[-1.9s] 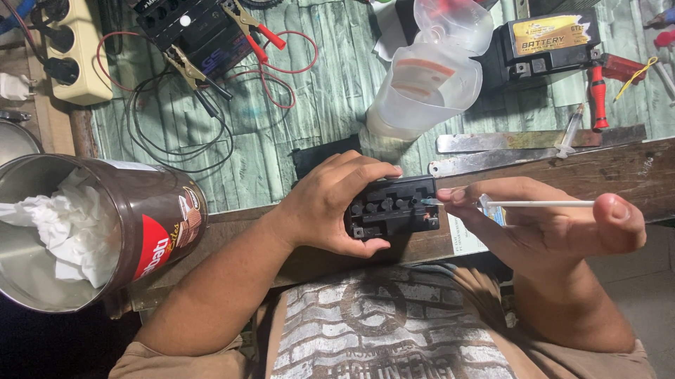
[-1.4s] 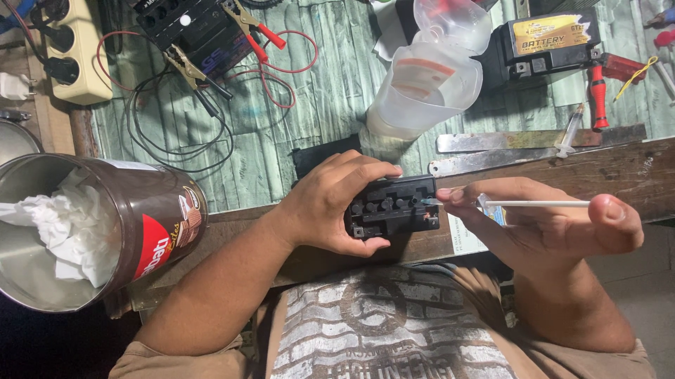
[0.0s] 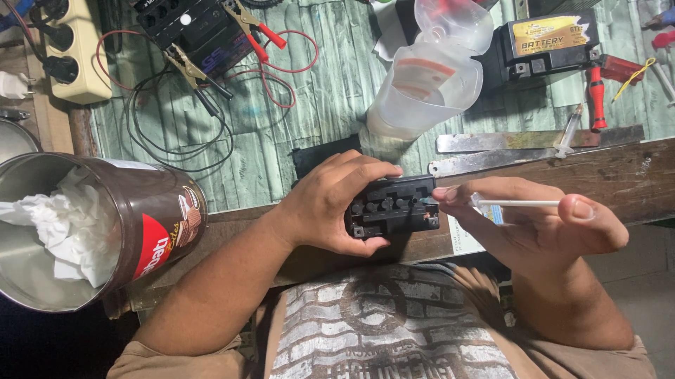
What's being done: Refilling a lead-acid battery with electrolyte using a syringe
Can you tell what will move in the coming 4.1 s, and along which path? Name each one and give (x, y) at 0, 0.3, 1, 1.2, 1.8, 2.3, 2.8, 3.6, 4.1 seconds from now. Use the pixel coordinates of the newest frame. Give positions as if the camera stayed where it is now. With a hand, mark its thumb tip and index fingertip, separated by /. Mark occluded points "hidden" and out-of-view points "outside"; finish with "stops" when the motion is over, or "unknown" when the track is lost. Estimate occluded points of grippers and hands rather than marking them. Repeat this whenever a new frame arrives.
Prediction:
right hand: (561, 211)/(467, 192) (467, 219)/(493, 202) (525, 215)/(467, 200) (513, 210)/(467, 198) (442, 212)/(548, 227) (448, 194)/(518, 207) (454, 206)/(551, 217) (442, 213)/(551, 228) (442, 211)/(545, 228)

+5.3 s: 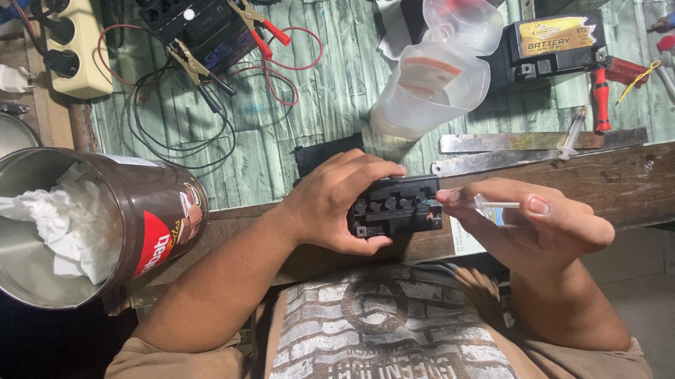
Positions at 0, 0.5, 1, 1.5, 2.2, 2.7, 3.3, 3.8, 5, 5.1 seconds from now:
thin clear syringe with white plunger: (480, 204) (480, 204) (478, 204) (477, 203) (476, 204) (475, 202) (474, 202) (476, 202) (501, 27) (486, 22)
left hand: (389, 239)/(400, 173) (388, 239)/(400, 172) (388, 239)/(401, 173) (388, 239)/(400, 173) (388, 239)/(401, 173) (388, 239)/(401, 173) (388, 239)/(400, 173) (389, 240)/(401, 173) (478, 14)/outside (468, 28)/outside
right hand: (444, 206)/(537, 213) (445, 208)/(533, 212) (445, 211)/(529, 209) (442, 207)/(524, 207) (445, 210)/(519, 207) (446, 207)/(509, 200) (449, 207)/(499, 202) (450, 205)/(509, 203) (516, 23)/outside (484, 29)/outside

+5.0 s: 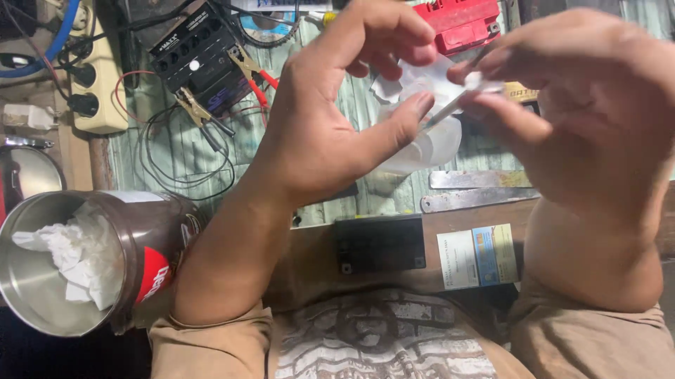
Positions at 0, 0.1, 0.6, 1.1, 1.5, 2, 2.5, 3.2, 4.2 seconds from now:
thin clear syringe with white plunger: (454, 103) (437, 102) (420, 96) (414, 98) (418, 95) (420, 96) stops
left hand: (424, 101)/(423, 40) (422, 106)/(425, 45) (419, 114)/(419, 51) (422, 113)/(423, 52) (424, 113)/(414, 73) (426, 109)/(408, 82) (429, 107)/(405, 88) (426, 111)/(406, 92) (423, 115)/(405, 92)
right hand: (467, 101)/(507, 62) (436, 108)/(461, 83) (427, 95)/(432, 86) (429, 93)/(419, 97) (427, 88)/(423, 83) (425, 89)/(429, 84) (425, 91)/(438, 87) (430, 91)/(442, 88) (426, 92)/(448, 75)

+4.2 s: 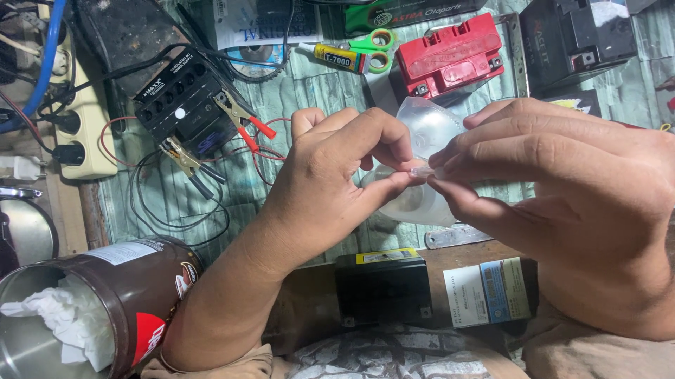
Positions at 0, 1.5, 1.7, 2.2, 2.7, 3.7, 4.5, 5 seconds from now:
right hand: (424, 175)/(448, 163) (427, 181)/(465, 161) (436, 180)/(460, 168) (434, 174)/(475, 156) (435, 178)/(481, 166) (441, 179)/(487, 188) (447, 173)/(502, 188) (462, 175)/(514, 191)

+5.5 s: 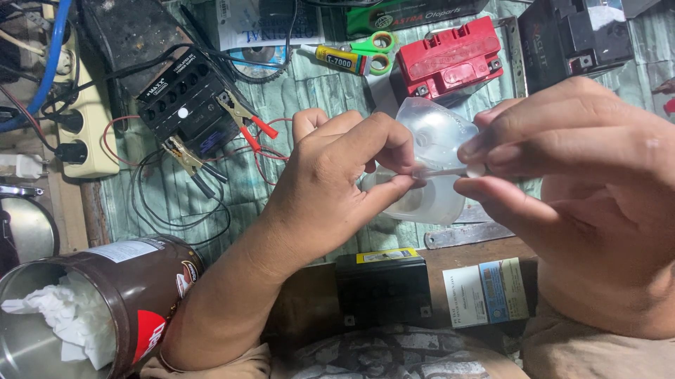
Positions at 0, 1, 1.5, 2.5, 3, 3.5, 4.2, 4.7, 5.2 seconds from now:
thin clear syringe with white plunger: (432, 173) (424, 163) (451, 188) (529, 320) (485, 310) (465, 305) (457, 312) (441, 328) (440, 330)
left hand: (426, 183)/(404, 165) (423, 178)/(395, 163) (371, 240)/(333, 208) (369, 345)/(372, 269) (368, 332)/(373, 268) stops
right hand: (452, 180)/(483, 170) (419, 185)/(445, 125) (434, 198)/(545, 153) (525, 322)/(515, 306) (577, 336)/(485, 312) (554, 331)/(455, 282) (470, 324)/(465, 317) (433, 324)/(504, 374) (437, 320)/(499, 376)

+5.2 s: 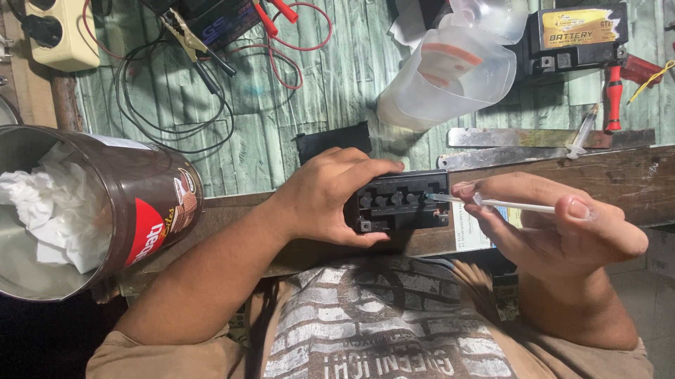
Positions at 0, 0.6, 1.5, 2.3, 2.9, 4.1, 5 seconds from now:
right hand: (474, 205)/(570, 214) (476, 205)/(570, 215) (484, 212)/(575, 219) (483, 214)/(572, 219) (484, 209)/(559, 213) (486, 207)/(546, 211) (485, 208)/(526, 208)

